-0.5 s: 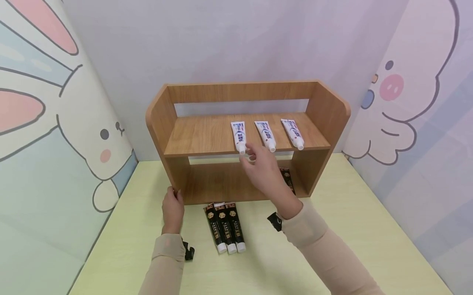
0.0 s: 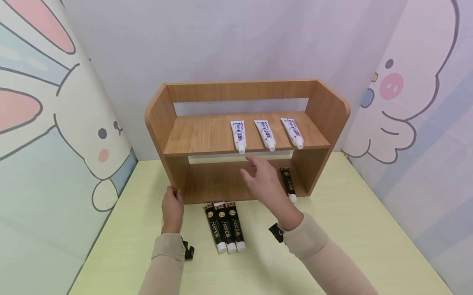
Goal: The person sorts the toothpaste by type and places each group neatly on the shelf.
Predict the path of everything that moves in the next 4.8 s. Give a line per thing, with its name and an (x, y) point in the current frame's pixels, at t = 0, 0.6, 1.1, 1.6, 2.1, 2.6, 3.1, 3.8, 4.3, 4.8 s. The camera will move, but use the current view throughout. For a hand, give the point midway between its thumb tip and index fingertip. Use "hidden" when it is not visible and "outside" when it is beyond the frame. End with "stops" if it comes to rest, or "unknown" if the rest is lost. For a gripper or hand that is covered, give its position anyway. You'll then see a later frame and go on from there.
right hand: (243, 165) (242, 181) (241, 193) (241, 203) (241, 212) (241, 220) (239, 225) (237, 233) stops

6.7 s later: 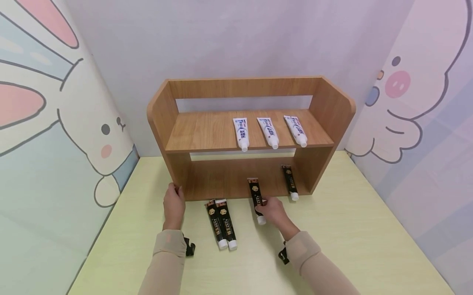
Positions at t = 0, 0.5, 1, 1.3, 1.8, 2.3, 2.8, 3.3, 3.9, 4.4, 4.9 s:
black toothpaste tube: (257, 201) (264, 192) (266, 185) stops
right hand: (259, 205) (267, 197) (269, 191) (270, 190) (269, 188) (269, 188) (271, 184) (267, 183) (256, 192) (246, 198) (237, 206)

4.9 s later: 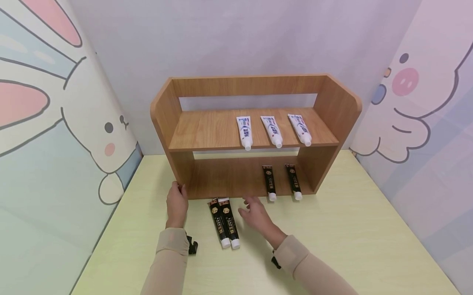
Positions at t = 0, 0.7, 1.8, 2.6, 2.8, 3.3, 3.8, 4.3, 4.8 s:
black toothpaste tube: (230, 223) (230, 223) (229, 222) (230, 223) (232, 223) (234, 217) (236, 211) (239, 201) (242, 193)
right hand: (240, 206) (232, 216) (231, 231) (232, 230) (234, 230) (236, 222) (238, 215) (241, 206) (242, 201)

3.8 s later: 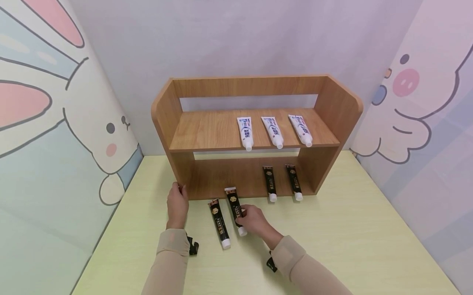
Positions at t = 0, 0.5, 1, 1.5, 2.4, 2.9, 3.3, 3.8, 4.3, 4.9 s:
black toothpaste tube: (236, 211) (240, 201) (243, 193) (245, 188) (247, 185) stops
right hand: (238, 216) (241, 207) (243, 201) (246, 194) (248, 188) (249, 186) (249, 185) (250, 185) (245, 187) (237, 194)

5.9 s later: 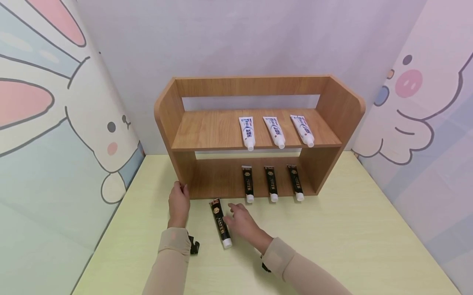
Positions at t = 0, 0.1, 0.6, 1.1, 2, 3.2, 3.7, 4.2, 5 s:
black toothpaste tube: (220, 223) (220, 223) (220, 223) (220, 223) (220, 223) (221, 223) (222, 223) (222, 220) (223, 209)
right hand: (225, 214) (224, 217) (223, 226) (223, 230) (221, 236) (222, 232) (224, 231) (223, 228) (225, 216)

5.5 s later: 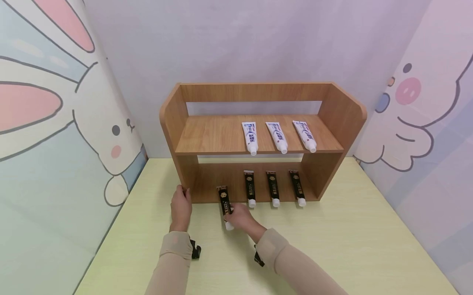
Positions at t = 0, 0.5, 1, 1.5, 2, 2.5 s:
black toothpaste tube: (226, 207) (227, 201) (227, 194) (228, 191) stops
right hand: (227, 214) (227, 207) (228, 201) (227, 198) stops

